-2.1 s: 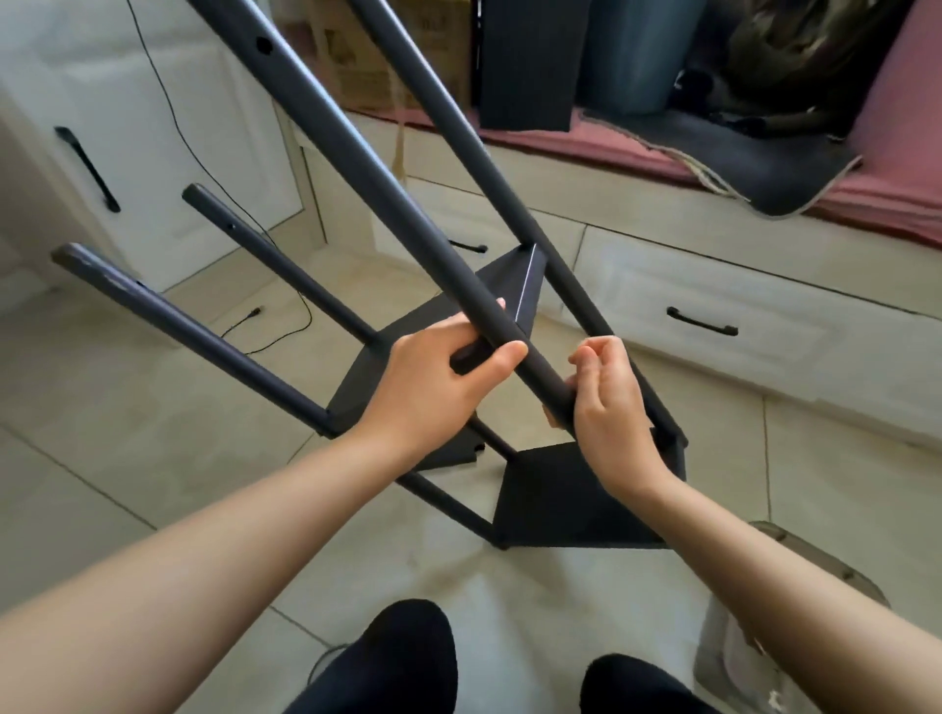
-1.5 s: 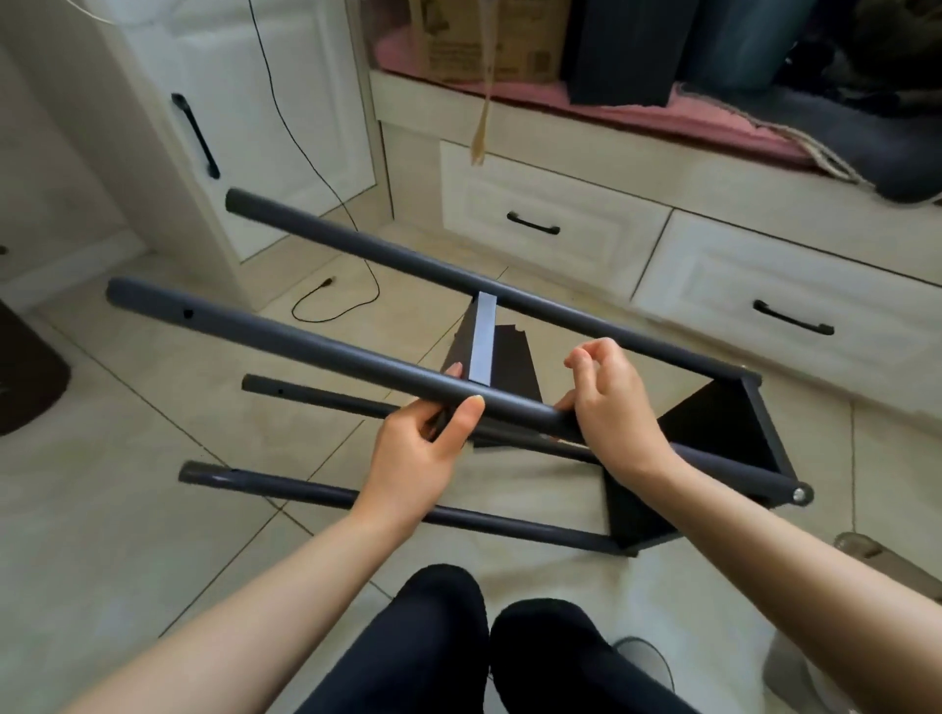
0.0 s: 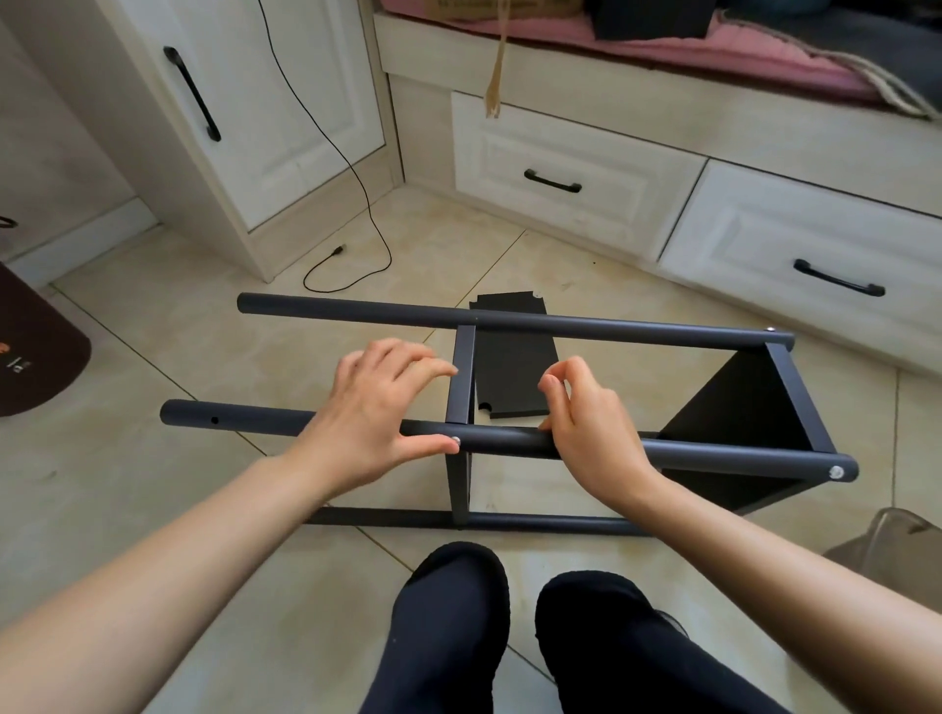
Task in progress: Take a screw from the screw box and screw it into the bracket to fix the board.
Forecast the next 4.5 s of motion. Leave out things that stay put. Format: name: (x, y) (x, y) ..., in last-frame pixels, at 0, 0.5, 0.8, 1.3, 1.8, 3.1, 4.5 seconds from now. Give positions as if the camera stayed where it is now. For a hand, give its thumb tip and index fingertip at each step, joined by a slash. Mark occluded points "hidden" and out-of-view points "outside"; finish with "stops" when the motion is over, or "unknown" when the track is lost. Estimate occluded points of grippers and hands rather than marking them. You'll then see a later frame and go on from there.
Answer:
left hand: (457, 443)/(448, 372) (461, 441)/(473, 374) (459, 444)/(471, 380) (457, 470)/(465, 403) (459, 470)/(467, 417) (460, 470)/(473, 414) (461, 469)/(474, 414)
right hand: (547, 375)/(545, 386) (514, 400)/(509, 406) (487, 410)/(477, 404) (463, 427)/(462, 438) (460, 437)/(464, 439) (450, 456)/(457, 465) (456, 455)/(459, 462)

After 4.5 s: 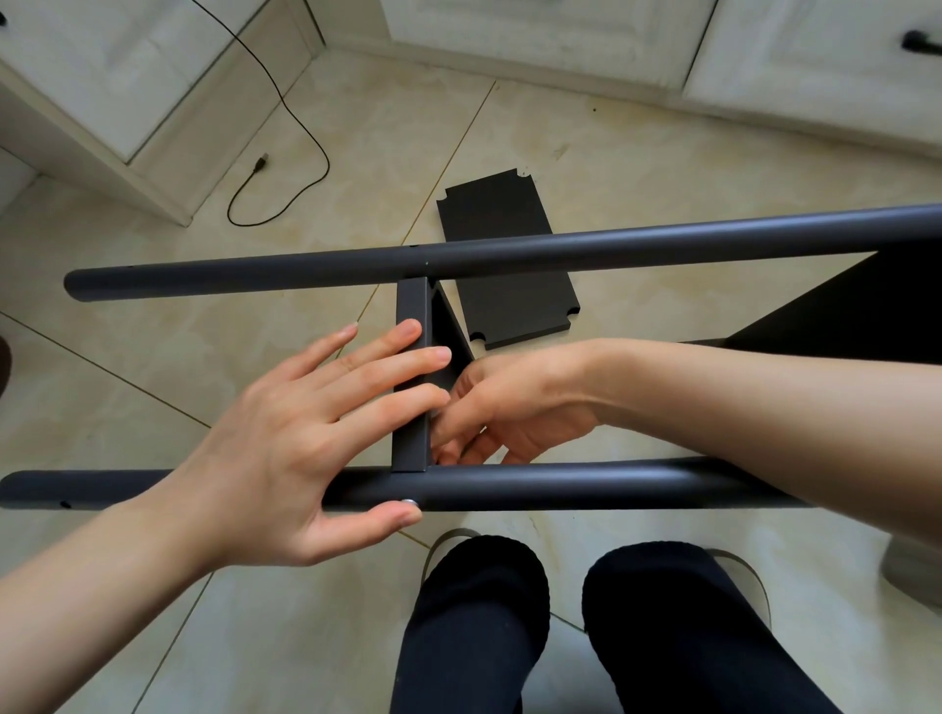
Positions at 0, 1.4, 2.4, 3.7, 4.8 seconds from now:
right hand: (426, 449)/(430, 464) (431, 449)/(441, 463) (427, 454)/(446, 469) (428, 451)/(459, 459) (430, 451)/(440, 457)

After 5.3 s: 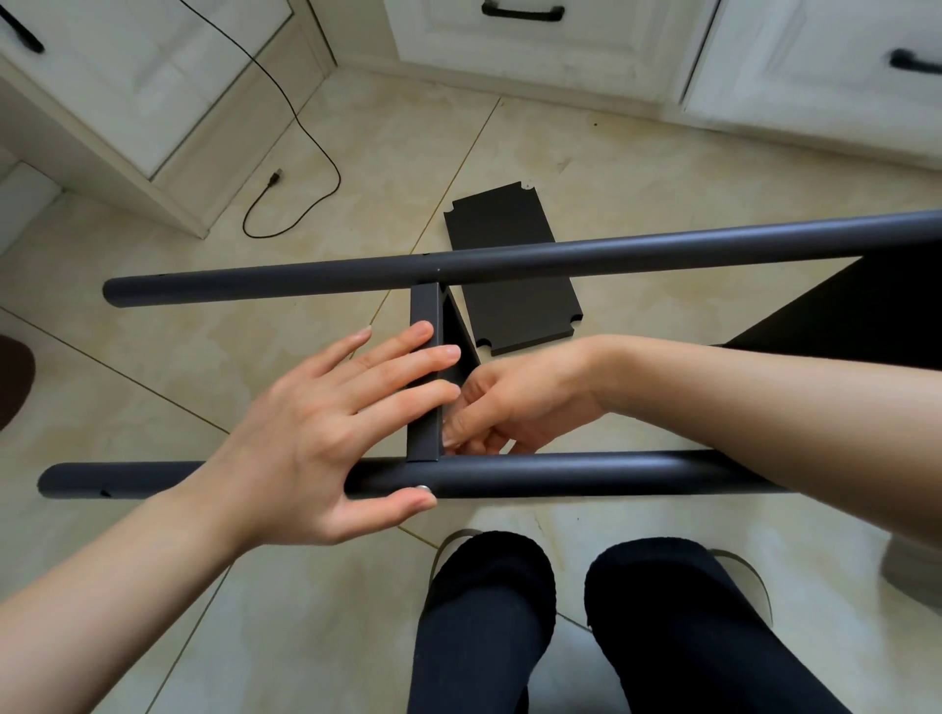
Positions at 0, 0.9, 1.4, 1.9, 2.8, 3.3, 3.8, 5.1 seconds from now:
black metal shelf rack: (433, 380) (430, 421) (431, 401) (430, 395) (616, 166) outside outside outside
left hand: (439, 478)/(447, 384) (344, 511)/(351, 503) (382, 452)/(393, 458) (380, 452)/(370, 436) (523, 88)/(471, 7) outside outside (736, 313)/(776, 215)
right hand: (439, 443)/(450, 465) (505, 462)/(490, 460) (496, 396)/(486, 374) (494, 267)/(491, 252) (878, 13)/(866, 1) outside outside outside

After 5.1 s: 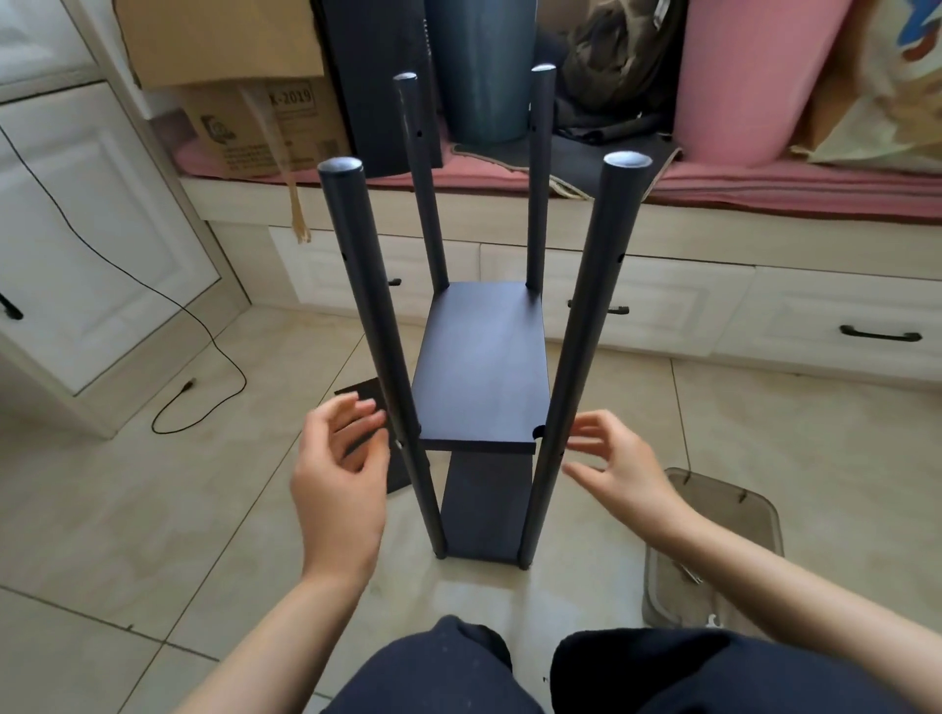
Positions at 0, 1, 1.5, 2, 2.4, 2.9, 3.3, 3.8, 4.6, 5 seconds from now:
black metal shelf rack: (481, 365) (486, 359) (489, 359) (502, 352) (498, 353) (503, 362) (508, 362) (498, 361) stops
silver screw: hidden hidden hidden hidden hidden hidden hidden (628, 487) (578, 452) (579, 450)
left hand: (386, 431)/(367, 399) (514, 438)/(528, 375) (515, 450)/(530, 383) (565, 442)/(537, 379) (562, 441)/(530, 389) (558, 438)/(529, 388) (560, 436)/(531, 390) (561, 441)/(531, 393) stops
right hand: (564, 467)/(566, 434) (558, 380)/(558, 340) (554, 379)/(557, 344) (574, 366)/(576, 340) (671, 508)/(670, 500) (683, 569)/(684, 563) (679, 561)/(674, 558) (625, 499)/(638, 493) (578, 467)/(587, 463) (580, 465)/(589, 461)

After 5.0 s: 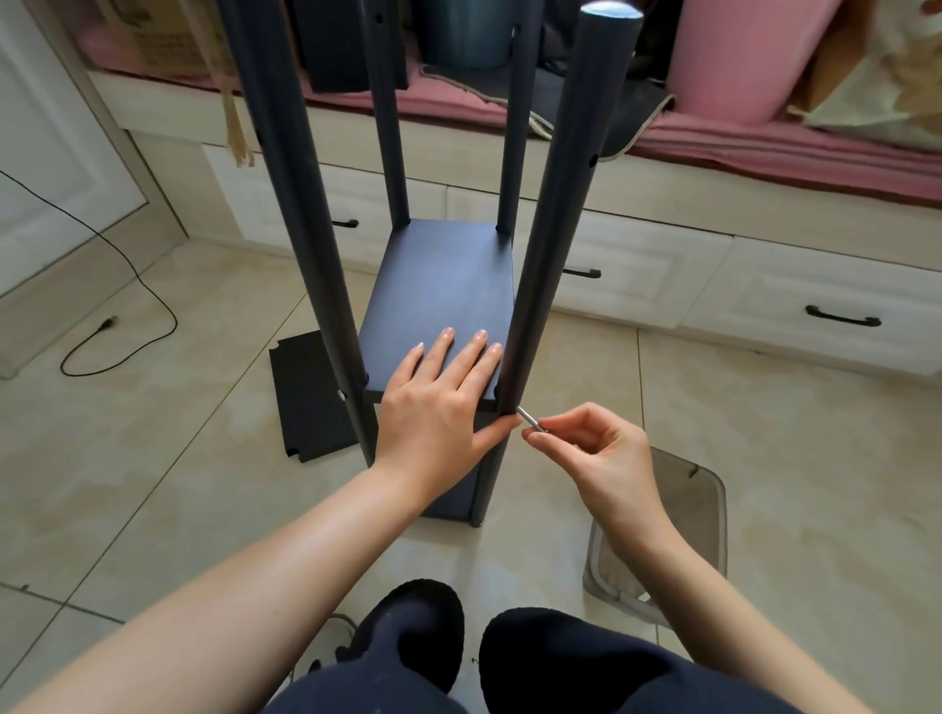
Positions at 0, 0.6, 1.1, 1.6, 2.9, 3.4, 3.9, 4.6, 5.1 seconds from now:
silver screw: (530, 420) (520, 416) (520, 414) hidden (515, 415) (513, 413) (508, 411) (505, 415) hidden
left hand: (513, 411)/(486, 345) (506, 425)/(486, 344) (481, 413)/(491, 346) (469, 415)/(472, 429) (482, 384)/(487, 382) (482, 387)/(489, 384) (477, 382)/(484, 382) (476, 382)/(484, 381) (479, 391)/(488, 387)
right hand: (529, 436)/(540, 432) (514, 426)/(526, 420) (509, 424)/(510, 355) (503, 422)/(498, 369) (516, 422)/(501, 376) (513, 421)/(497, 378) (505, 421)/(512, 388) (505, 416)/(520, 413) (503, 421)/(480, 352)

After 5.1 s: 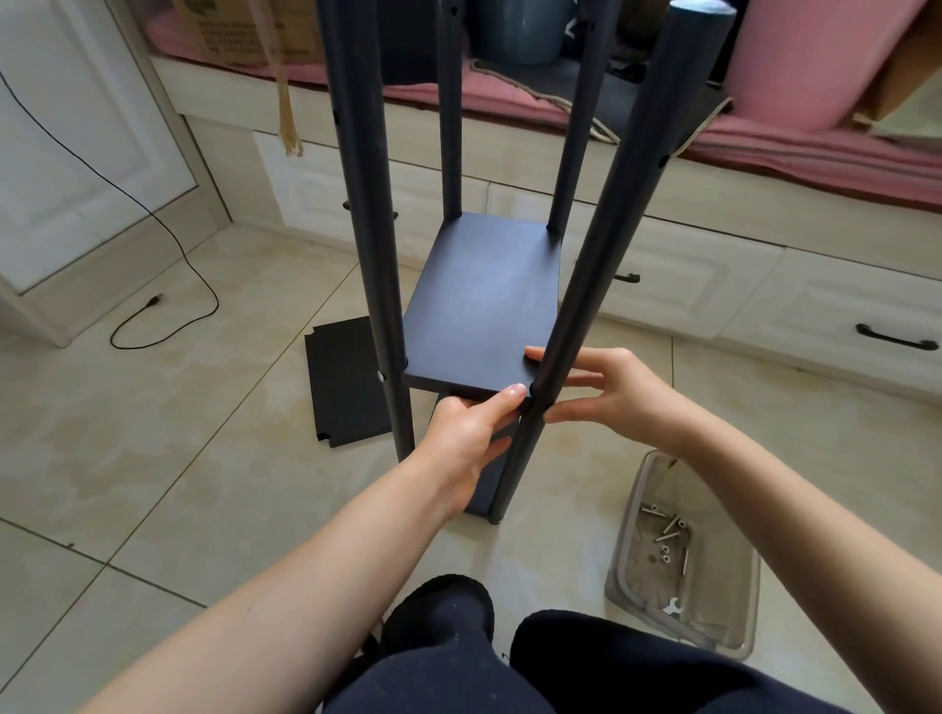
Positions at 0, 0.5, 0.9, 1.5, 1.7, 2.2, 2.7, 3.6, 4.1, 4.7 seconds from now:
black metal shelf rack: (486, 302) (486, 301) (485, 301) (482, 299) (480, 299) (496, 306) (504, 306) (496, 307) (488, 305) (397, 312)
small silver nut: hidden hidden hidden hidden hidden hidden hidden (664, 528) (551, 429) hidden
left hand: (522, 389)/(530, 386) (519, 429)/(513, 366) (543, 409)/(523, 368) (539, 408)/(513, 350) (538, 409)/(513, 358) (538, 403)/(509, 369) (538, 399)/(514, 366) (544, 407)/(517, 377) (550, 409)/(534, 352) (450, 387)/(432, 334)
right hand: (544, 421)/(526, 351) (541, 416)/(526, 369) (547, 407)/(526, 370) (535, 354)/(526, 377) (583, 390)/(575, 394) (671, 569)/(666, 565) (661, 555)/(674, 555) (664, 529)/(663, 526) (564, 417)/(554, 422) (480, 379)/(469, 388)

